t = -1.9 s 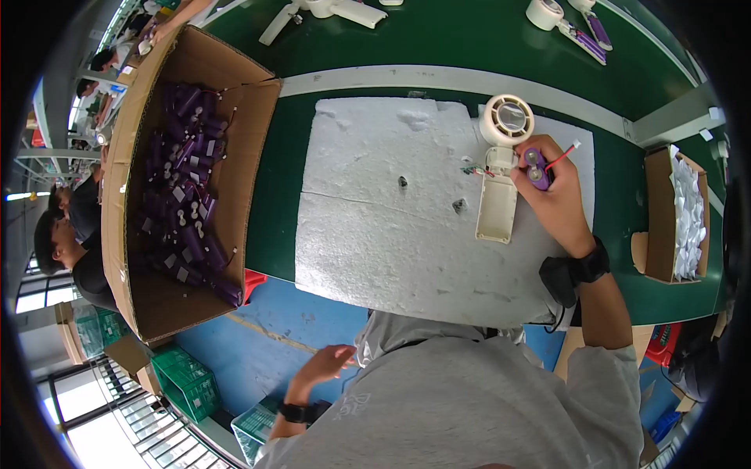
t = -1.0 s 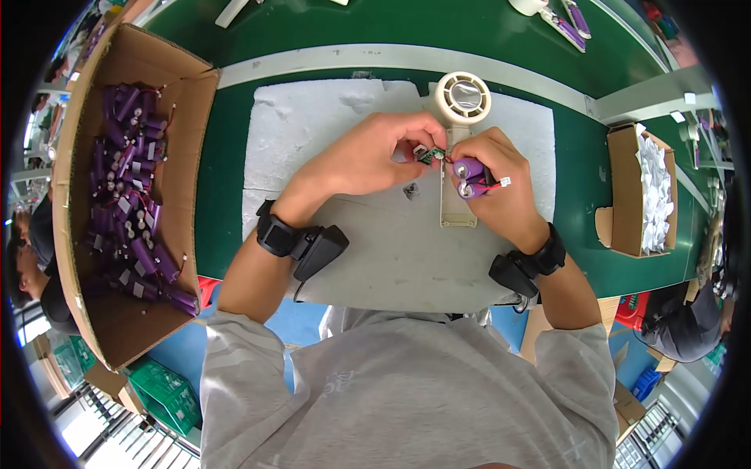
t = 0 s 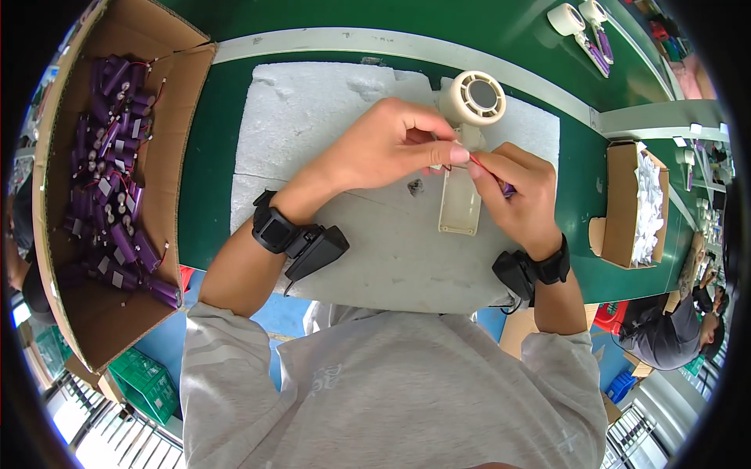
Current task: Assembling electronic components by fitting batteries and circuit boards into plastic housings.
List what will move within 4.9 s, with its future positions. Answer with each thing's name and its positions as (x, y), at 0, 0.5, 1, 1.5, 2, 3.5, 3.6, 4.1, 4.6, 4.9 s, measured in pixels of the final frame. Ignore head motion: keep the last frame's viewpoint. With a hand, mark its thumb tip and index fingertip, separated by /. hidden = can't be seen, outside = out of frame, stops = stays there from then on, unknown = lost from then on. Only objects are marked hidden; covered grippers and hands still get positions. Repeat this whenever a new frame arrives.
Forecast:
purple battery pack: (506, 188) (499, 186) (498, 184) (496, 182) (493, 176) (504, 187) (504, 186) (505, 186) (501, 192) (490, 227)
small green circuit board: (441, 147) (444, 146) (450, 140) (464, 144) (468, 150) (463, 159) stops
left hand: (462, 164)/(458, 156) (444, 168)/(459, 147) (440, 161)/(459, 136) (435, 155)/(466, 129) (440, 161)/(460, 146) (435, 167)/(462, 145) (437, 172)/(464, 149) (442, 158)/(466, 140) (442, 159)/(474, 149) (444, 169)/(472, 156)
right hand: (476, 166)/(477, 162) (460, 171)/(460, 165) (463, 169)/(460, 170) (465, 157)/(473, 134) (460, 164)/(467, 134) (474, 175)/(472, 155) (474, 173)/(472, 155) (475, 168)/(476, 150) (478, 188)/(488, 138) (496, 271)/(471, 187)

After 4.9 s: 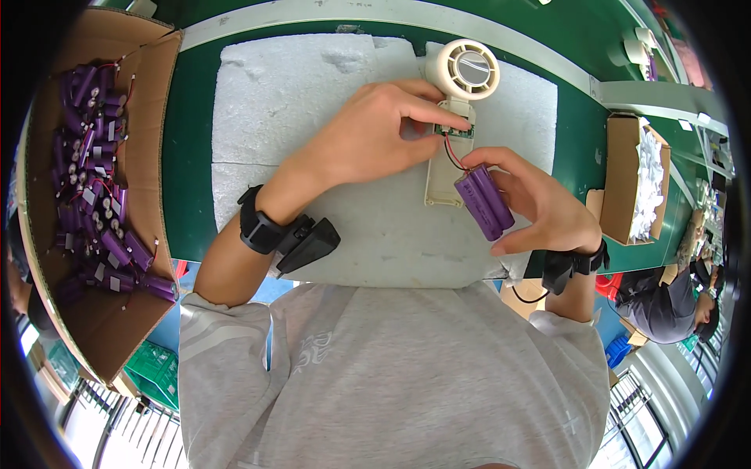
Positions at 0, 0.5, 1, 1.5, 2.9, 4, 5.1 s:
cream handheld fan housing: (458, 120) (460, 130) (459, 131) (455, 130) (467, 109) (600, 18) (649, 39)
purple battery pack: (485, 202) (499, 202) (499, 204) (461, 194) (458, 170) hidden (652, 55)
cream handheld fan housing: hidden hidden hidden hidden hidden outside (571, 50)
left hand: (434, 140)/(465, 127) (445, 148)/(466, 127) (451, 148)/(468, 130) (448, 144)/(465, 131) (443, 167)/(468, 133) (399, 60)/(403, 31) (304, 8)/outside
right hand: (490, 248)/(464, 158) (496, 233)/(479, 142) (496, 259)/(480, 157) (465, 226)/(466, 168) (450, 193)/(468, 143) (592, 24)/(606, 27) (571, 76)/(588, 56)

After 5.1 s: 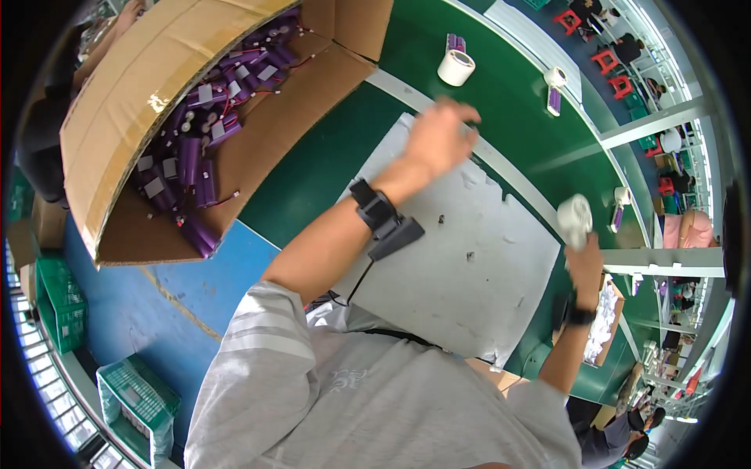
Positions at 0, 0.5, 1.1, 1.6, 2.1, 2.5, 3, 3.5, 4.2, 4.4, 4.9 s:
cream handheld fan housing: (576, 229) (549, 261) (508, 237) (498, 236) (495, 245) (504, 246) (501, 246) stops
purple battery pack: hidden hidden (543, 220) (505, 262) (494, 273) (527, 267) (519, 273) stops
small green circuit board: hidden hidden (509, 232) (487, 236) (489, 248) (500, 242) (505, 232) (498, 233) (499, 240) (503, 242) (505, 243)
left hand: (467, 131)/(469, 116) (274, 35)/(263, 38) (537, 188)/(535, 188) (480, 255)/(495, 237) (476, 243)/(495, 242) (493, 254)/(501, 250) (497, 249)/(503, 242) (488, 250)/(503, 230) (486, 250)/(505, 236) (484, 246)/(506, 232) (486, 246)/(498, 236)
right hand: (570, 246)/(586, 235) (547, 272)/(548, 269) (527, 239)/(545, 233) (497, 252)/(513, 245) (491, 265)/(502, 258) (503, 257)/(530, 244) (502, 256)/(509, 249) (499, 257)/(504, 251) (496, 258)/(506, 249) (499, 255)/(518, 240) (494, 255)/(514, 237)

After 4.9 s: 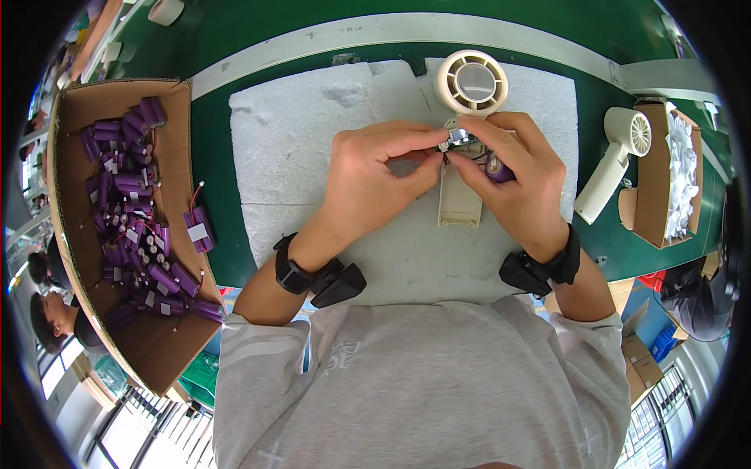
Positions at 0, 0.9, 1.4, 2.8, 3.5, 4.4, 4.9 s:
cream handheld fan housing: (466, 131) (466, 134) (467, 137) (468, 141) (431, 111) (450, 115) (451, 112)
purple battery pack: (499, 169) (504, 162) (511, 172) (517, 184) (477, 145) (487, 144) (502, 143)
small green circuit board: (459, 140) (461, 141) (463, 154) (473, 156) (431, 122) (448, 117) (444, 117)
small white backing paper: hidden hidden hidden hidden (496, 137) (507, 136) (571, 38)
left hand: (435, 158)/(443, 134) (446, 163)/(452, 134) (449, 173)/(466, 134) (440, 160)/(476, 149) (416, 138)/(443, 112) (434, 129)/(457, 106) (439, 131)/(459, 108)
right hand: (460, 160)/(465, 123) (465, 150)/(471, 126) (480, 163)/(482, 145) (496, 192)/(486, 138) (504, 159)/(508, 149) (513, 150)/(512, 140) (573, 86)/(573, 69)

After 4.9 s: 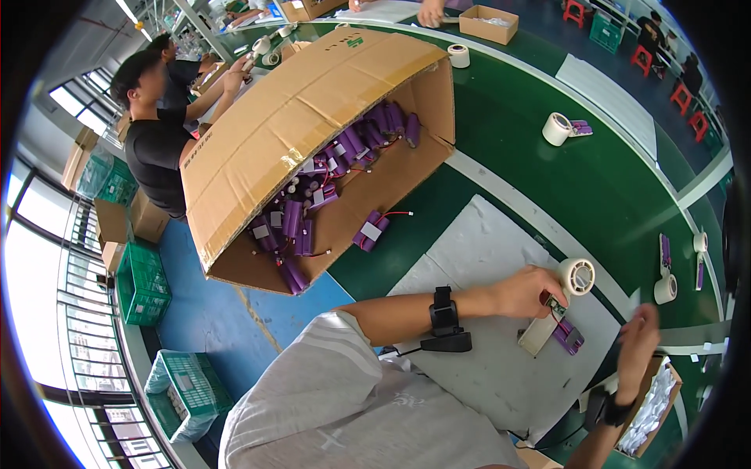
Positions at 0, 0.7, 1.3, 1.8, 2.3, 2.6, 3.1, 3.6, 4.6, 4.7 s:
cream handheld fan housing: (556, 306) (546, 314) (541, 319) (534, 314) (538, 319) (540, 318) (542, 313) (559, 299) (672, 250) (672, 250)
purple battery pack: (568, 338) (557, 359) (543, 356) (539, 337) (537, 339) (537, 337) (539, 332) (543, 324) (674, 273) (674, 273)
purple battery pack: (371, 231) (371, 231) (371, 231) (371, 231) (371, 231) (371, 231) (371, 231) (371, 231) (582, 338) (583, 336)
small white backing paper: (634, 300) (612, 301) stops
left hand: (543, 312)/(562, 307) (542, 326)/(560, 316) (540, 327)/(558, 315) (536, 315)/(561, 310) (541, 318)/(560, 312) (541, 322)/(561, 312) (531, 333)/(559, 311) (540, 316)/(566, 293) (581, 248)/(588, 221) (580, 211)/(585, 180)
right hand: (617, 328)/(623, 319) (545, 384)/(559, 328) (529, 384)/(553, 337) (525, 365)/(547, 330) (524, 363)/(539, 342) (522, 364)/(538, 341) (520, 357)/(550, 318) (539, 337)/(565, 307) (561, 331)/(564, 327) (564, 328)/(565, 327)

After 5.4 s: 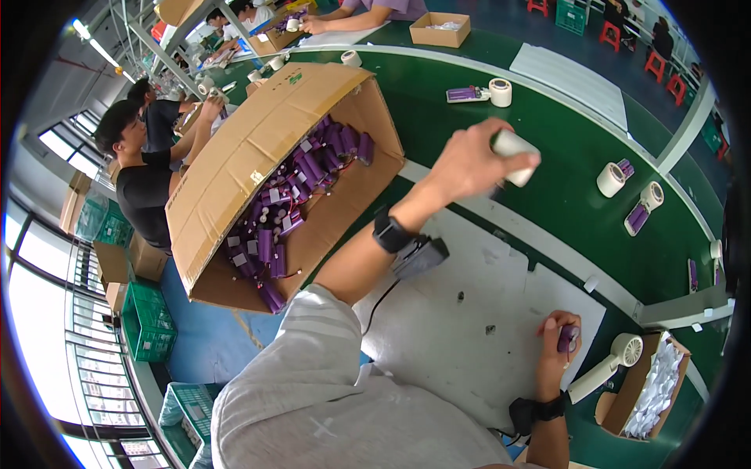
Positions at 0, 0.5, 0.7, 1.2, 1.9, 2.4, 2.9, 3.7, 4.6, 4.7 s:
cream handheld fan housing: (608, 366) (608, 366) (608, 366) (608, 366) (505, 298) (518, 315) (528, 330) (521, 319) stops
purple battery pack: (567, 339) (565, 330) (568, 328) (632, 337) (516, 316) (523, 341) (533, 351) (518, 350) (520, 351) (548, 347)
cream fan with purple battery: (512, 159) (542, 264) (542, 173) (542, 176) (576, 204) (576, 204) (576, 204) (576, 204) hidden hidden
small green circuit board: hidden hidden hidden hidden (493, 288) (500, 305) (507, 324) (502, 315) (496, 315) (495, 315)
left hand: (526, 160)/(501, 125) (532, 183)/(545, 225) (503, 127)/(526, 139) (505, 152)/(508, 149) (502, 321)/(514, 271) (494, 315)/(511, 308) (499, 338)/(509, 329) (494, 321)/(514, 315) (488, 326)/(495, 318) (496, 330)/(499, 321)
right hand: (543, 320)/(550, 317) (546, 315)/(548, 308) (558, 307)/(558, 308) (624, 332)/(641, 329) (514, 319)/(532, 311) (524, 335)/(534, 324) (517, 337)/(528, 336) (509, 336)/(517, 326) (521, 335)/(535, 327) (530, 332)/(545, 322)

